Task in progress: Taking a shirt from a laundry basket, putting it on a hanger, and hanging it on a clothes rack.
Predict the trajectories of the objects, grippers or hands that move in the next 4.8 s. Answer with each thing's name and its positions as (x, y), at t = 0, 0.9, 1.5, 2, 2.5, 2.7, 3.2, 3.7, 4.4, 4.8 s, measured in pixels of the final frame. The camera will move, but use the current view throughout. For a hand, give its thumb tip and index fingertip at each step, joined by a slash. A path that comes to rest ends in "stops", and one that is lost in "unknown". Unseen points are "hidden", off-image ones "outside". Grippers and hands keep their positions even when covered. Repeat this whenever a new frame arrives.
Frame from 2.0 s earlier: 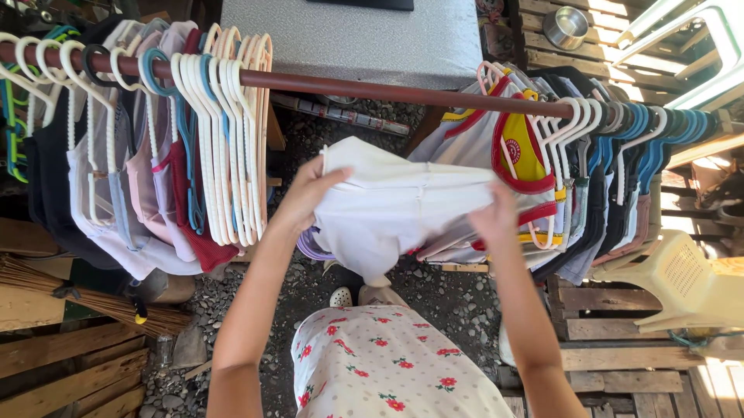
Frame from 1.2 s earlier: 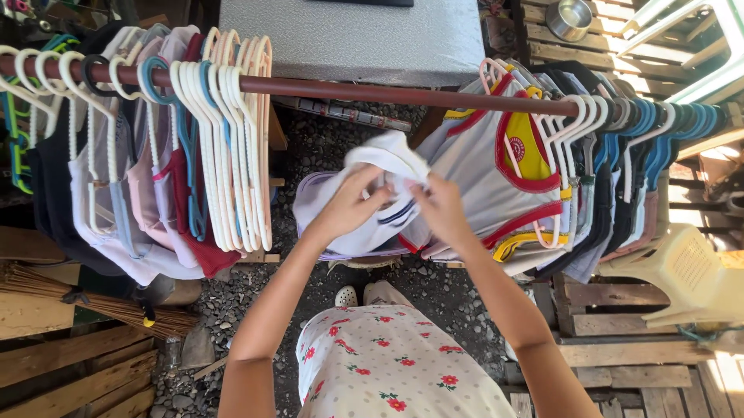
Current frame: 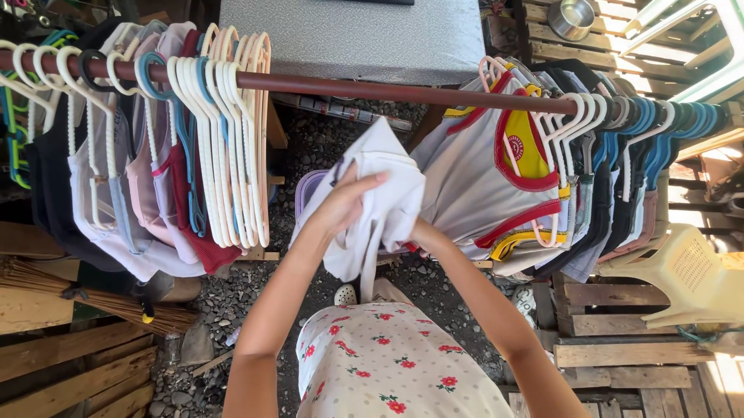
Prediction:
white shirt: (378, 207) (372, 190) (374, 191) (385, 187) (378, 188) (389, 189) (366, 191) (378, 198) (398, 217) (390, 212)
left hand: (386, 179)/(381, 154) (369, 155)/(371, 148) (363, 161)/(367, 157) (307, 141)/(313, 143) (342, 155)/(337, 138) (333, 152)/(330, 132) (317, 144)/(319, 127) (396, 205)/(409, 197) (344, 177)/(338, 183) (335, 177)/(337, 174)
right hand: (397, 190)/(397, 175) (423, 196)/(410, 193) (423, 191)/(416, 193) (475, 189)/(476, 163) (449, 194)/(441, 203) (505, 167)/(482, 161) (442, 211)/(458, 168) (404, 183)/(397, 149) (466, 182)/(455, 178) (473, 183)/(450, 192)

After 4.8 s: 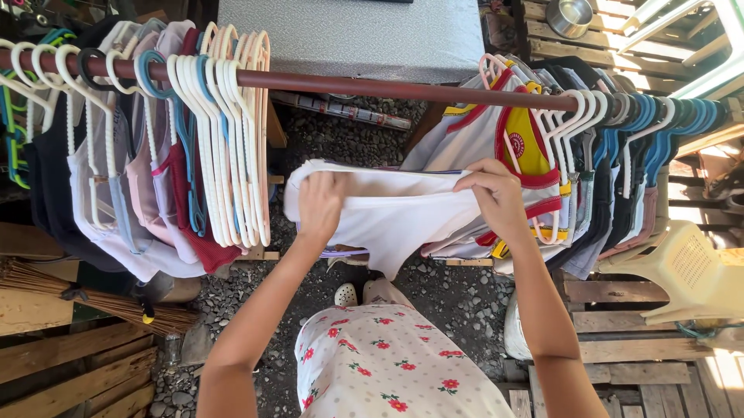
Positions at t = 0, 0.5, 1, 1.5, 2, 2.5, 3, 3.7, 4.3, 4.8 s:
white shirt: (393, 211) (403, 190) (389, 188) (381, 195) (381, 189) (386, 201) (390, 197) (397, 183) (385, 212) (390, 220)
left hand: (339, 176)/(340, 174) (336, 148)/(345, 144) (323, 163)/(330, 143) (326, 182)/(335, 157) (328, 179)/(333, 164) (324, 189)/(335, 173) (328, 184)/(336, 169) (353, 171)/(353, 160) (329, 177)/(334, 174) (417, 197)/(418, 165)
right hand: (476, 183)/(453, 191) (474, 176)/(467, 141) (454, 179)/(446, 146) (445, 193)/(434, 165) (450, 189)/(443, 163) (454, 200)/(446, 175) (458, 199)/(453, 174) (469, 180)/(486, 159) (462, 196)/(456, 179) (389, 195)/(403, 161)

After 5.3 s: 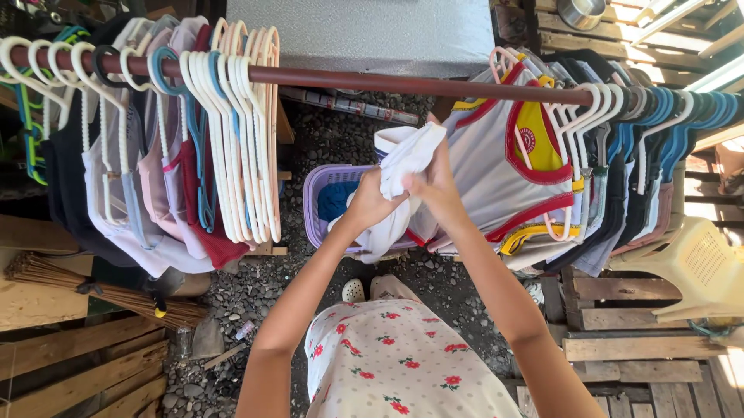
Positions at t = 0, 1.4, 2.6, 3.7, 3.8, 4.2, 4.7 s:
white shirt: (398, 186) (419, 162) (416, 174) (442, 204) (448, 221) (427, 201) (401, 218)
left hand: (406, 190)/(404, 181) (441, 162)/(423, 172) (425, 242)/(430, 222) (443, 224)/(448, 213) (426, 184)/(434, 202) (427, 239)/(427, 237) (432, 185)/(415, 201)
right hand: (397, 182)/(430, 119) (399, 218)/(390, 221) (412, 168)/(419, 192) (398, 241)/(385, 257) (408, 231)/(396, 247) (440, 164)/(439, 183) (440, 207)/(404, 211)

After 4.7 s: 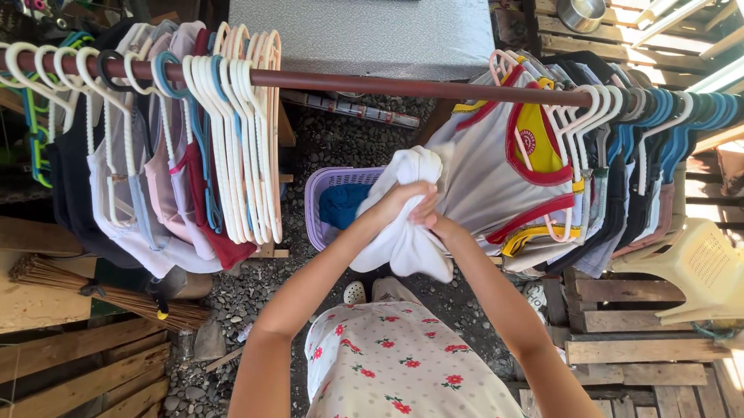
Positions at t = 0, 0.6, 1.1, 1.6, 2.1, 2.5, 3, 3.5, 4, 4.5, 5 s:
white shirt: (405, 221) (408, 200) (419, 210) (393, 197) (409, 221) (416, 199) (403, 198) (397, 201) (398, 210) (410, 213) (365, 201)
left hand: (434, 187)/(418, 203) (426, 164)/(415, 175) (417, 241)/(422, 219) (424, 232)/(414, 247) (399, 162)/(409, 174) (410, 282)/(420, 260) (405, 211)/(383, 175) (407, 196)/(402, 183) (377, 173)/(373, 152) (388, 185)/(400, 174) (329, 160)/(333, 157)
right hand: (443, 209)/(407, 213) (404, 219)/(409, 210) (408, 184)/(394, 187) (422, 159)/(421, 187) (417, 230)/(392, 239) (431, 201)/(420, 204) (421, 218)/(420, 220) (423, 193)/(423, 184) (427, 185)/(444, 186) (435, 197)/(440, 188) (423, 202)/(399, 197)

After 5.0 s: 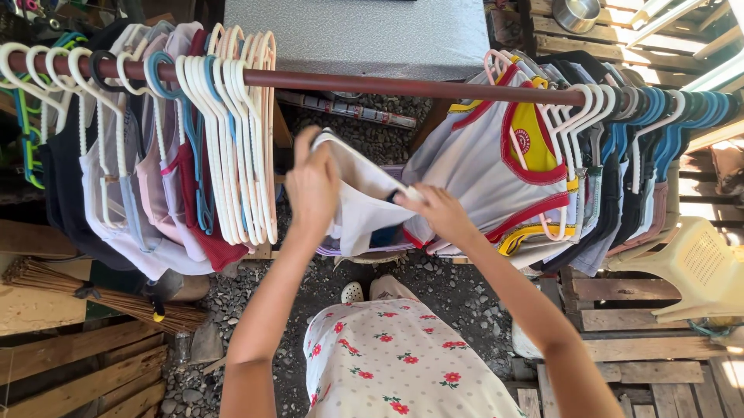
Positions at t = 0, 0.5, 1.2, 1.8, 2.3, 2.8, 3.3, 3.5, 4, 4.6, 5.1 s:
white shirt: (363, 200) (384, 195) (388, 195) (329, 223) (365, 230) (350, 209) (349, 178) (361, 188) (379, 225) (390, 208) (388, 206)
white plastic hanger: (271, 136) (271, 136) (271, 136) (272, 135) (286, 145) (443, 147) (470, 171) (450, 177) (493, 156) (415, 171) (401, 202)
left hand: (327, 158)/(331, 155) (327, 180)/(337, 165) (335, 203)/(343, 170) (357, 216)/(356, 207) (361, 208)/(365, 206) (349, 170)/(358, 157) (372, 149)/(379, 139) (404, 174)/(409, 158) (430, 164)/(414, 165) (352, 196)/(338, 198) (372, 217)/(357, 216)
right hand: (421, 201)/(397, 196) (455, 200)/(447, 175) (440, 189)/(431, 167) (274, 161)/(276, 154) (286, 136)/(287, 146) (508, 183)/(509, 178) (496, 186)/(507, 187) (472, 177)/(481, 179) (408, 200)/(399, 186) (505, 155)/(505, 138) (517, 156)/(510, 149)

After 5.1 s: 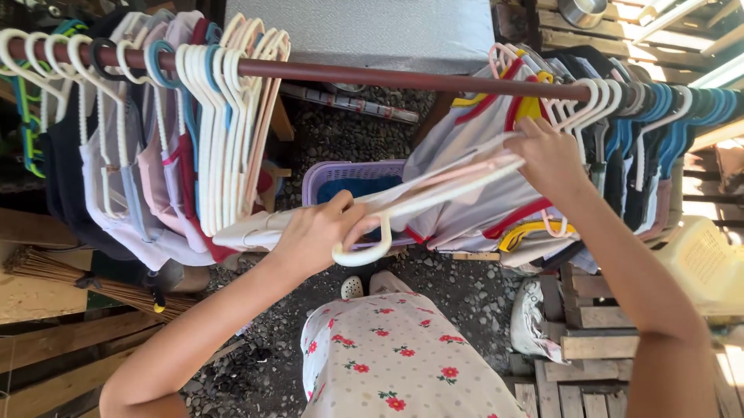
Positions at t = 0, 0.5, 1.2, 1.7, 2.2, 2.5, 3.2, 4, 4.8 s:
white shirt: (389, 207) (394, 217) (404, 208) (409, 202) (399, 208) (410, 206) (403, 195) (400, 206) (401, 203)
white plastic hanger: (401, 203) (394, 190) (410, 178) (403, 174) (421, 176) (466, 161) (456, 156) (434, 162) (429, 163)
left hand: (372, 218)/(357, 216) (364, 207)/(351, 206) (395, 183)/(381, 177) (381, 176)/(366, 173) (406, 177)/(397, 169) (320, 150)/(328, 145) (262, 135)/(268, 131) (348, 161)/(341, 151) (347, 157)/(338, 152)
right hand: (521, 158)/(514, 151) (507, 148)/(500, 154) (491, 172)/(488, 170) (538, 169)/(533, 168) (492, 182)/(494, 174) (523, 179)/(534, 171) (508, 173)/(517, 168) (490, 178)/(498, 174) (510, 193)/(522, 173)

